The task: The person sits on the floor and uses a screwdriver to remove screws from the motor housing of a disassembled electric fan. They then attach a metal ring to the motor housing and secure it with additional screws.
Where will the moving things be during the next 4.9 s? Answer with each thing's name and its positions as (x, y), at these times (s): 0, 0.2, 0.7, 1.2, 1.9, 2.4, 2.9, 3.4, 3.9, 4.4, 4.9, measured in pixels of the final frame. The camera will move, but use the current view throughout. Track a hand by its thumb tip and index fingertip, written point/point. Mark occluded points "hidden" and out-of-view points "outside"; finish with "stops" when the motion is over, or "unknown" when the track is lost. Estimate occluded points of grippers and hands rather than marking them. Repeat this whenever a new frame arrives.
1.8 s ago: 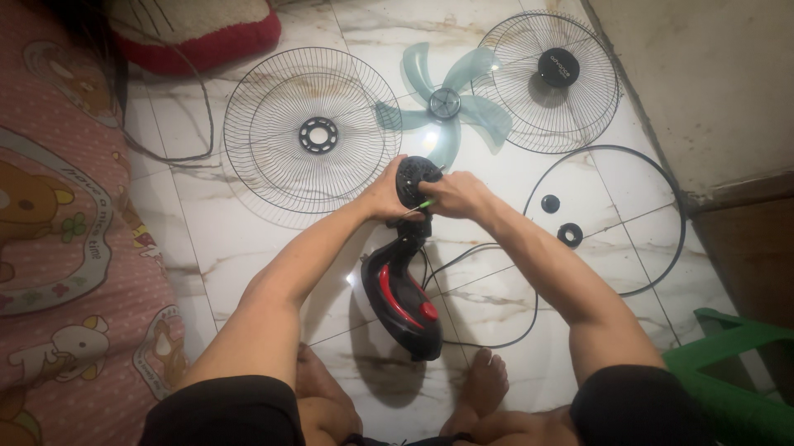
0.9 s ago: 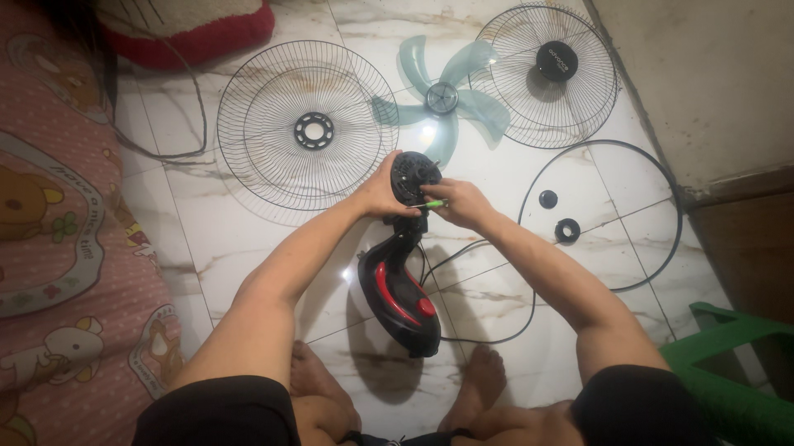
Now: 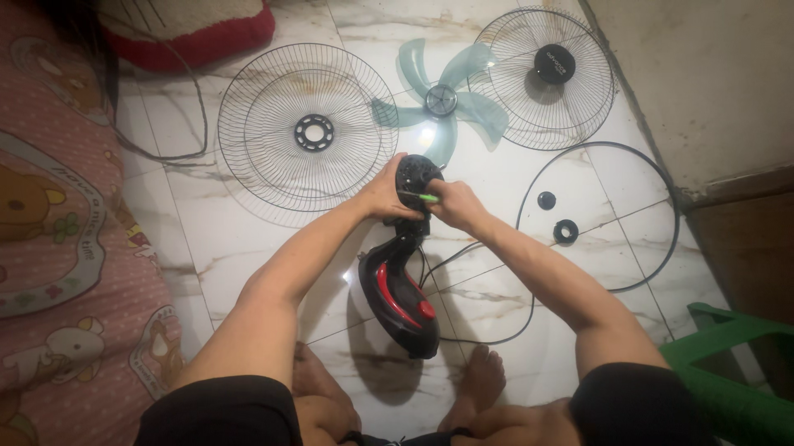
green-handled screwdriver: (426, 197) (427, 198) (426, 206) (437, 165) (437, 171) (437, 170) (435, 166) stops
right hand: (426, 202)/(428, 191) (429, 204)/(428, 190) (429, 208)/(429, 193) (442, 183)/(442, 165) (442, 168)/(446, 165) (441, 168)/(446, 165) (436, 160)/(447, 161) (431, 163)/(450, 167) (433, 166)/(440, 161) (424, 166)/(448, 166) (426, 168)/(429, 160)

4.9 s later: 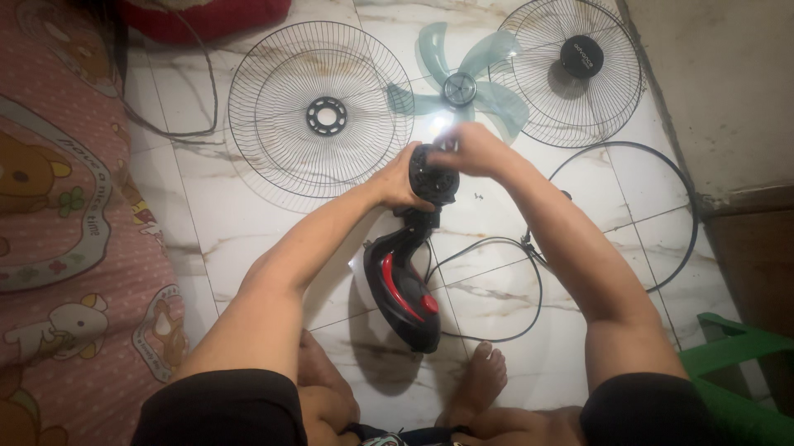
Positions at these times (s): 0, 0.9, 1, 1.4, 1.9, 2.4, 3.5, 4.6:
green-handled screwdriver: (443, 156) (448, 160) (449, 160) (445, 168) (450, 178) (451, 173) (447, 169) (444, 167)
left hand: (429, 212)/(423, 145) (429, 211)/(418, 142) (429, 212)/(417, 142) (429, 216)/(427, 151) (431, 220)/(428, 154) (431, 221)/(431, 159) (429, 221)/(429, 156) (428, 220)/(424, 154)
right hand: (439, 160)/(443, 151) (447, 145)/(464, 148) (450, 146)/(474, 157) (446, 173)/(463, 163) (452, 177)/(474, 180) (449, 160)/(469, 166) (448, 171)/(447, 156) (448, 162)/(446, 146)

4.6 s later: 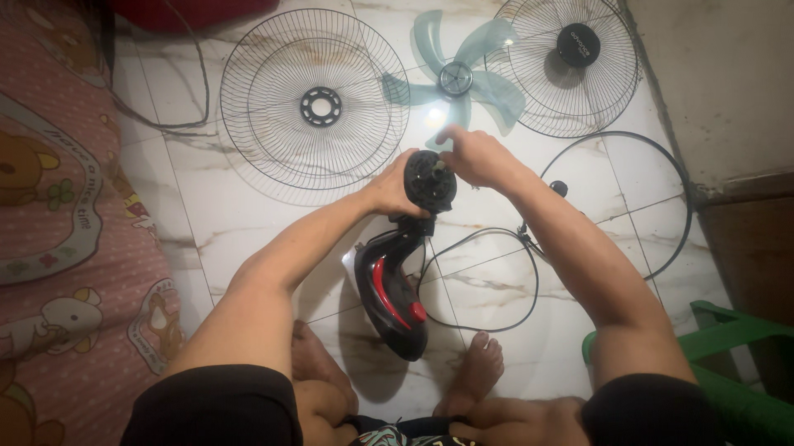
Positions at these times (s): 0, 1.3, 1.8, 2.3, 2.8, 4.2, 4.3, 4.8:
green-handled screwdriver: (440, 165) (443, 168) (441, 161) (438, 157) (418, 159) (421, 149) stops
right hand: (445, 159)/(442, 143) (440, 178)/(457, 170) (454, 159)/(449, 156) (451, 161)/(441, 152) (424, 170)/(436, 167) (426, 164)/(434, 163) (424, 165)/(432, 164) (423, 174)/(434, 167)

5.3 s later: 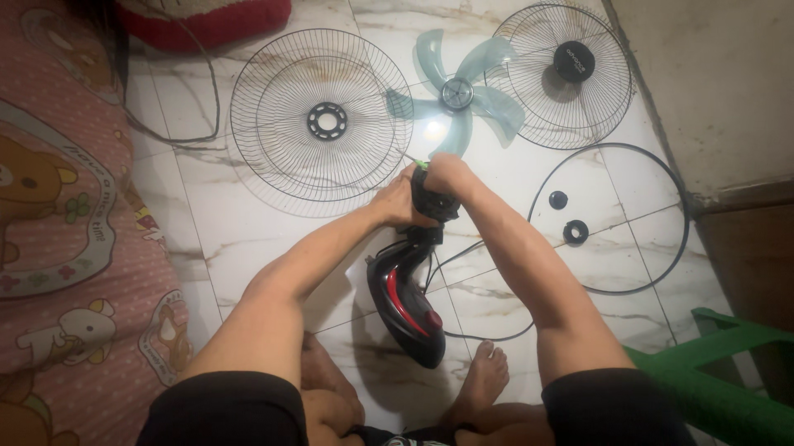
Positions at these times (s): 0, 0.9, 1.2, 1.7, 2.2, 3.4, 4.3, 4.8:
black and red fan body with motor: (411, 253) (414, 253) (413, 253) (412, 254) (414, 257) (419, 258) (439, 261) (435, 255)
green-handled screwdriver: (421, 165) (419, 168) (419, 169) (456, 157) (495, 207) (498, 213) stops
left hand: (434, 228)/(430, 176) (434, 229)/(438, 179) (436, 227)/(432, 172) (434, 225)/(429, 169) (432, 227)/(422, 162) (447, 225)/(431, 156) (458, 195)/(438, 169) (450, 198)/(428, 165)
right hand: (431, 179)/(435, 174) (427, 181)/(435, 179) (427, 182)/(435, 182) (447, 167)/(463, 160) (495, 217)/(505, 212) (422, 240)/(436, 232) (447, 226)/(431, 231) (442, 228)/(425, 232)

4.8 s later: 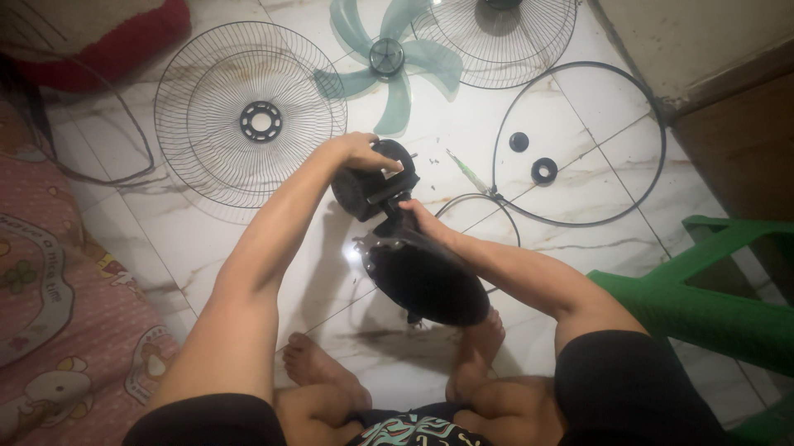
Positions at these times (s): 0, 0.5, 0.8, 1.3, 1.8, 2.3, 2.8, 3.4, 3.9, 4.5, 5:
black and red fan body with motor: (399, 232) (390, 227) (381, 227) (379, 226) (382, 220) (386, 220) stops
large thin black guard ring: (578, 144) (578, 144) (578, 144) (578, 144) (578, 144) (578, 144) (578, 144) (578, 144) (586, 145) (625, 129) (634, 131)
left hand: (397, 172)/(373, 142) (394, 191)/(370, 128) (394, 198)/(376, 129) (391, 197)/(377, 128) (391, 190)/(377, 122) (389, 192)/(377, 124) (392, 193)/(374, 124) (448, 182)/(450, 124) (459, 181)/(465, 151) (481, 178)/(496, 145) (508, 144)/(530, 86)
right hand: (401, 203)/(387, 211) (393, 207)/(389, 205) (385, 204)/(381, 203) (384, 204)/(380, 197) (389, 197)/(384, 195) (401, 196)/(403, 202) (441, 219)/(439, 221) (532, 197)/(535, 199) (537, 220)/(535, 216) (577, 173)/(577, 164) (581, 147)/(579, 138)

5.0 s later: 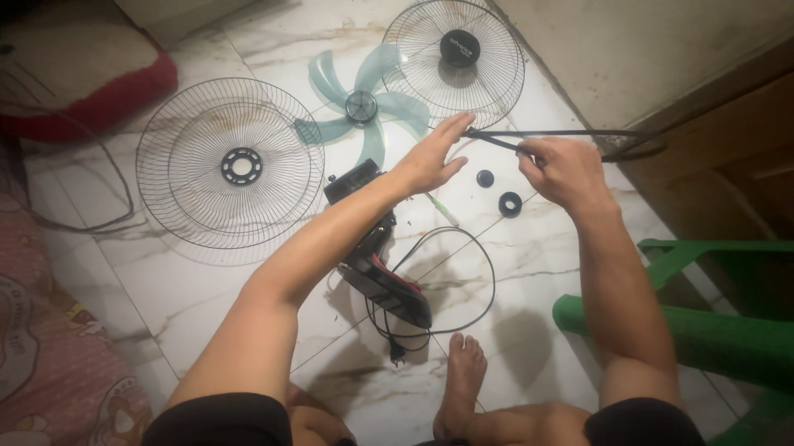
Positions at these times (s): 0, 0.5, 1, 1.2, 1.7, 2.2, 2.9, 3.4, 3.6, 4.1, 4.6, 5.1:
green-handled screwdriver: (440, 208) (440, 208) (440, 208) (440, 208) (440, 208) (435, 189) (343, 148) stops
large thin black guard ring: (564, 144) (456, 76) (335, 78) (315, 100) (283, 112) (277, 110) (272, 114) stops
left hand: (466, 161)/(475, 112) (420, 133)/(426, 100) (344, 129)/(339, 111) (316, 137)/(313, 116) (309, 153)/(302, 140) (300, 152)/(296, 137) (299, 164)/(296, 151) (301, 170)/(300, 158) stops
right hand: (523, 156)/(521, 150) (480, 124)/(477, 117) (395, 113)/(389, 104) (370, 122)/(359, 111) (428, 172)/(428, 169) (437, 200)/(444, 192) (368, 151)/(364, 145) (361, 144)/(355, 143) (361, 142)/(356, 144) (361, 143)/(356, 144) (363, 140)/(363, 146) (365, 139)/(364, 148)

